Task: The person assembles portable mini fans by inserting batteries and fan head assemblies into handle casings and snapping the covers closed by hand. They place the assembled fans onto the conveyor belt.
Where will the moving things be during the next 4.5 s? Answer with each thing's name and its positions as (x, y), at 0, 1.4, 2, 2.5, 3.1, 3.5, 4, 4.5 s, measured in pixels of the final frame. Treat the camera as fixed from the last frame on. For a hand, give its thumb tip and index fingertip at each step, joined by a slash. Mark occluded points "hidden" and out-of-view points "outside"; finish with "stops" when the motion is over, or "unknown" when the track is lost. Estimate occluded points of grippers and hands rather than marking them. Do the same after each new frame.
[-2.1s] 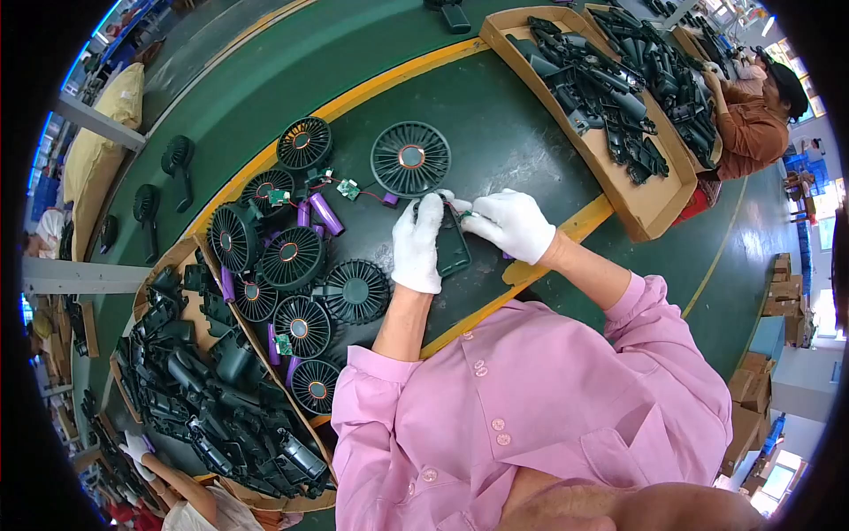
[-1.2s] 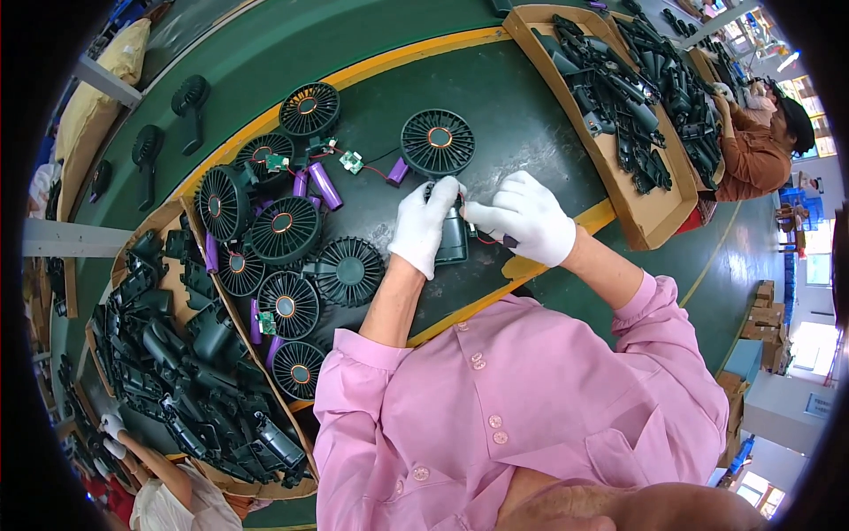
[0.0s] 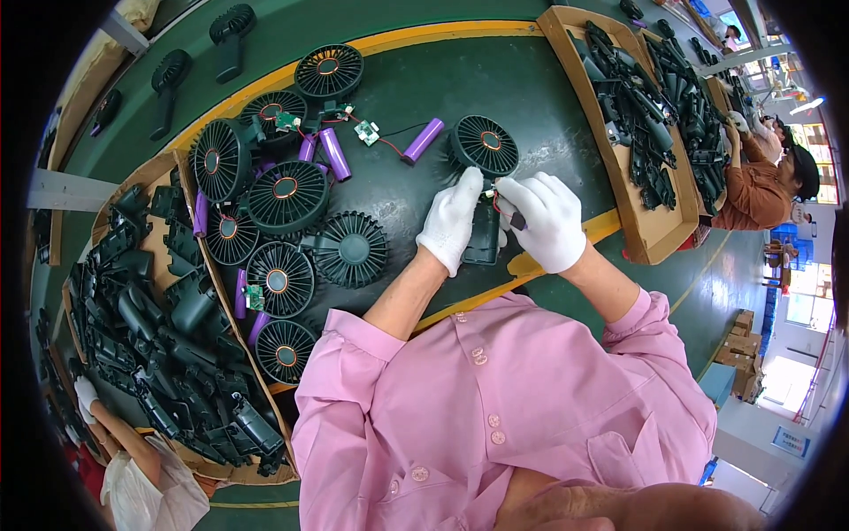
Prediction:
dark green fan head with copper ring: (484, 146) (478, 144) (462, 142) (460, 142) (463, 143) (458, 150) (476, 142) (449, 141)
dark green handle casing: (483, 231) (482, 230) (480, 228) (479, 225) (484, 226) (478, 235) (487, 230) (463, 222)
purple battery with wires: (517, 220) hidden (515, 215) (490, 227) (487, 239) (474, 241) (483, 233) (461, 225)
left hand: (471, 168)/(499, 203) (490, 227)/(498, 199) (476, 180)/(491, 183) (480, 183)/(486, 183) (483, 182)/(485, 189) (472, 189)/(481, 190) (485, 185)/(490, 188) (461, 179)/(469, 181)
right hand: (511, 205)/(503, 183) (501, 214)/(482, 180) (523, 229)/(519, 199) (482, 244)/(485, 217) (492, 259)/(506, 235) (522, 245)/(512, 228) (628, 112)/(619, 104) (537, 155)/(539, 148)

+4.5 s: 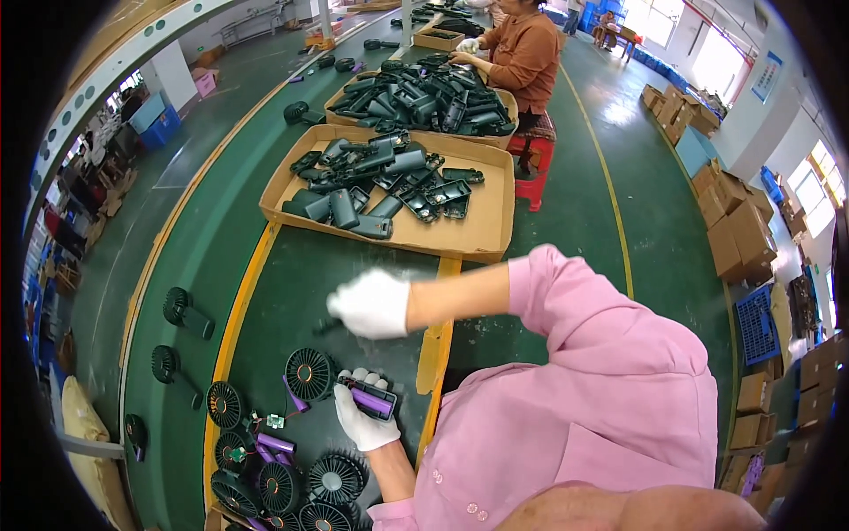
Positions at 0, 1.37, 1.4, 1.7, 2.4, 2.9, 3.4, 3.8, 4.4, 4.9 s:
dark green fan head with copper ring: (309, 373) (360, 307) (360, 305) (362, 304) (354, 344) (345, 363) (320, 360) (323, 351) (226, 303) (204, 239)
dark green handle casing: (370, 398) (423, 337) (424, 336) (428, 339) (418, 344) (411, 354) (391, 359) (392, 356) (271, 280) (221, 264)
dark green handle cover: (329, 324) (423, 333) (424, 332) (428, 335) (417, 340) (411, 350) (390, 355) (392, 353) (269, 276) (220, 261)
left hand: (338, 383)/(346, 374) (362, 371)/(368, 353) (370, 369)/(369, 352) (392, 364)/(374, 353) (362, 384)/(354, 363) (356, 391)/(352, 367) (343, 391)/(335, 366) (349, 384)/(336, 368) (364, 370)/(343, 356) (373, 364)/(365, 350)
right hand: (352, 317)/(349, 310) (419, 388)/(363, 355) (420, 388)/(365, 355) (420, 391)/(368, 358) (393, 394)/(373, 367) (383, 403)/(364, 373) (376, 394)/(367, 379) (380, 393)/(381, 387) (256, 330)/(240, 307) (230, 394)/(204, 360)

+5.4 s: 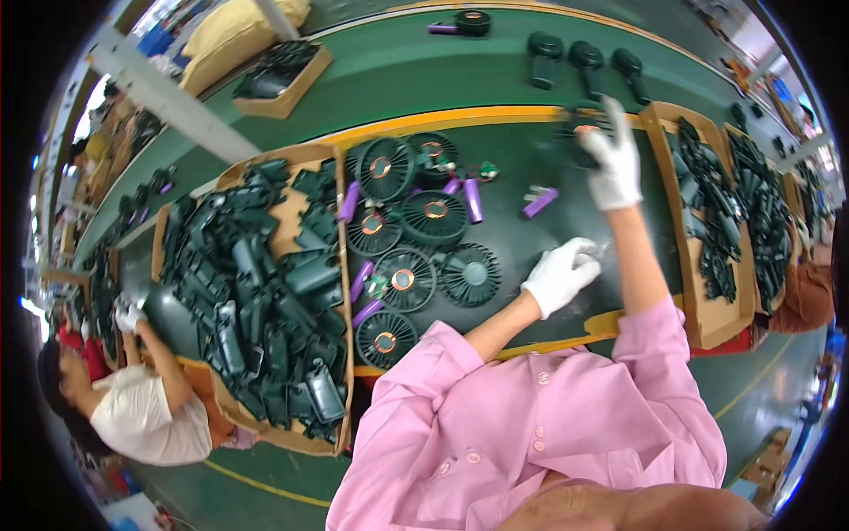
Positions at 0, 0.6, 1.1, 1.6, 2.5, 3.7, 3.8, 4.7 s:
dark green fan head with copper ring: (585, 135) (590, 202) (604, 208) (626, 221) (594, 211) (558, 182) (563, 187) (583, 213)
purple battery with wires: (540, 202) (548, 200) (568, 204) (618, 304) (600, 296) (596, 303) (604, 284) hidden
dark green handle casing: hidden (299, 194) (311, 160) (578, 281) (572, 287) (559, 267) (559, 269) (566, 283)
left hand: (594, 269)/(590, 250) (317, 195)/(284, 201) (328, 164)/(312, 143) (598, 273)/(603, 261) (587, 251)/(590, 262) (559, 218)/(570, 228) (566, 221)/(574, 234) (575, 232)/(587, 265)
right hand: (583, 133)/(603, 101) (592, 198)/(603, 167) (601, 203)/(614, 173) (626, 217)/(625, 188) (596, 243)/(582, 239) (598, 296)/(590, 287) (592, 286)/(588, 267) (589, 263)/(587, 247)

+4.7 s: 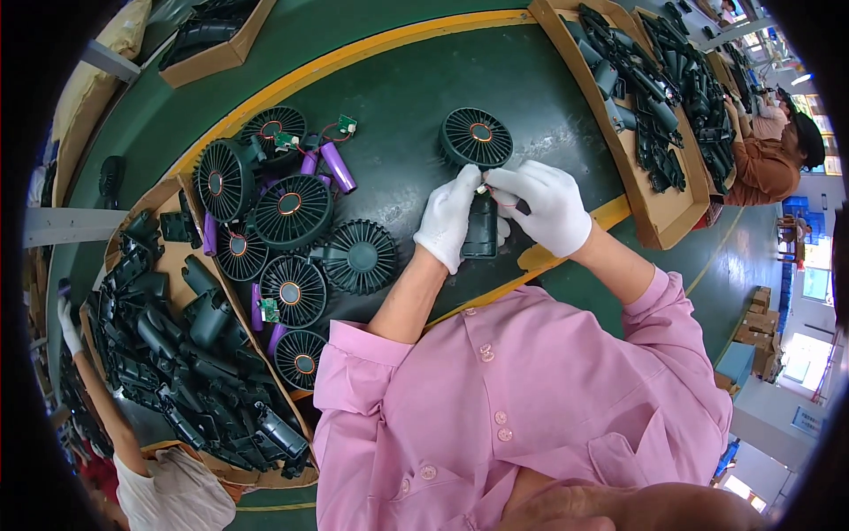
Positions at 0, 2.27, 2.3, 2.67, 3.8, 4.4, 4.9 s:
dark green fan head with copper ring: (476, 139) (479, 142) (477, 142) (473, 134) (452, 136) stops
left hand: (473, 164)/(500, 197) (498, 218)/(492, 199) (497, 216)/(492, 198) (490, 204)/(499, 185) (469, 178)/(481, 179) stops
right hand: (501, 195)/(492, 179) (500, 222)/(488, 199) (500, 222)/(486, 198) (500, 197)/(482, 157) (497, 257)/(498, 247) (500, 258)/(491, 245) (509, 252)/(503, 239)

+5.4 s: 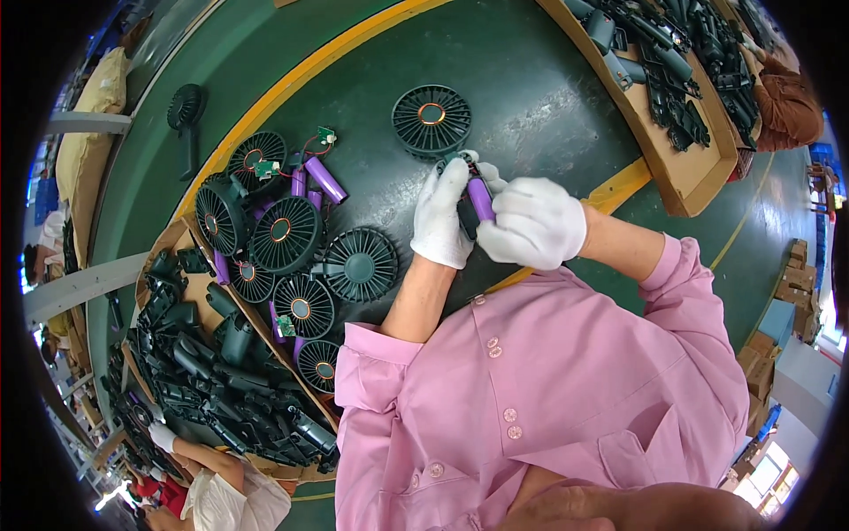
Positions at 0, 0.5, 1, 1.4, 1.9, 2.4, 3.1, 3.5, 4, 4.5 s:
dark green fan head with copper ring: (431, 119) (429, 121) (433, 122) (437, 119) (436, 120) (437, 120) (437, 119) (436, 117) (439, 118) (457, 118)
purple battery with wires: (480, 199) (489, 199) (478, 204) (483, 213) (487, 211) (481, 212) (482, 212) (477, 203) (488, 201) (499, 200)
left hand: (462, 162)/(473, 158) (461, 161)/(474, 159) (460, 163)/(467, 157) (466, 162)/(473, 158) (466, 161)/(474, 160) (466, 160)/(473, 161) (470, 162)/(474, 157) (467, 159)/(477, 155) (470, 156)/(478, 154) (500, 174)/(504, 164)
right hand: (501, 233)/(493, 228) (505, 222)/(506, 221) (501, 229)/(501, 225) (486, 244)/(488, 219) (505, 233)/(514, 206) (527, 244)/(530, 221) (477, 213)/(496, 210) (482, 233)/(483, 218) (475, 201)/(479, 195) (495, 220)/(509, 231)

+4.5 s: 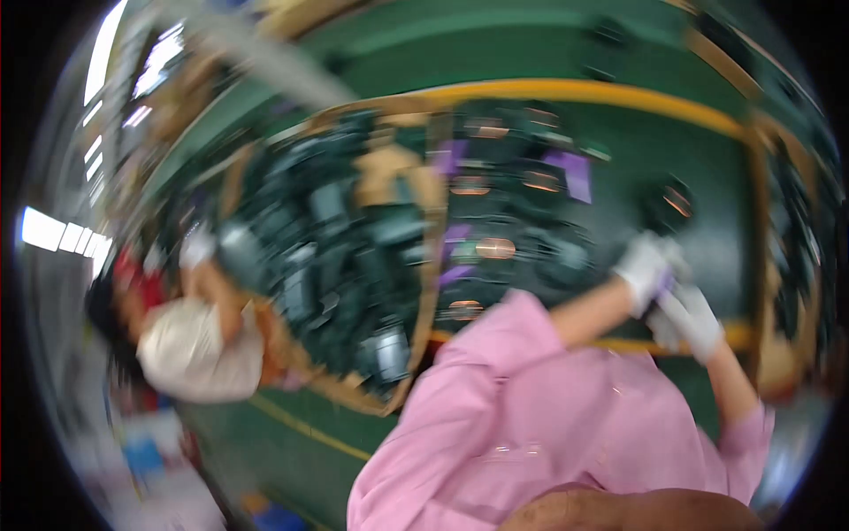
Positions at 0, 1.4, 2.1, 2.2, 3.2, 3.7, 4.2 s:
dark green fan head with copper ring: (667, 204) (648, 199) (658, 193) (658, 193) (664, 201) (666, 204) (640, 209)
purple battery with wires: (662, 281) (644, 276) (654, 271) (654, 271) hidden hidden hidden
dark green handle casing: hidden (643, 281) (655, 267) (656, 267) (657, 269) (656, 291) (667, 286)
dark green handle cover: hidden hidden hidden hidden (664, 267) (658, 291) (670, 283)
left hand: (670, 264)/(676, 260) (650, 239)/(651, 244) (647, 219)/(666, 239) (643, 214)/(667, 239) (632, 212)/(679, 242) (673, 252)/(676, 250) (662, 258)/(673, 242)
right hand: (659, 293)/(657, 308) (637, 286)/(631, 308) (772, 212)/(786, 209) (776, 215)/(791, 209) (661, 289)/(678, 245) (644, 318)/(675, 255) (672, 297)/(688, 261)

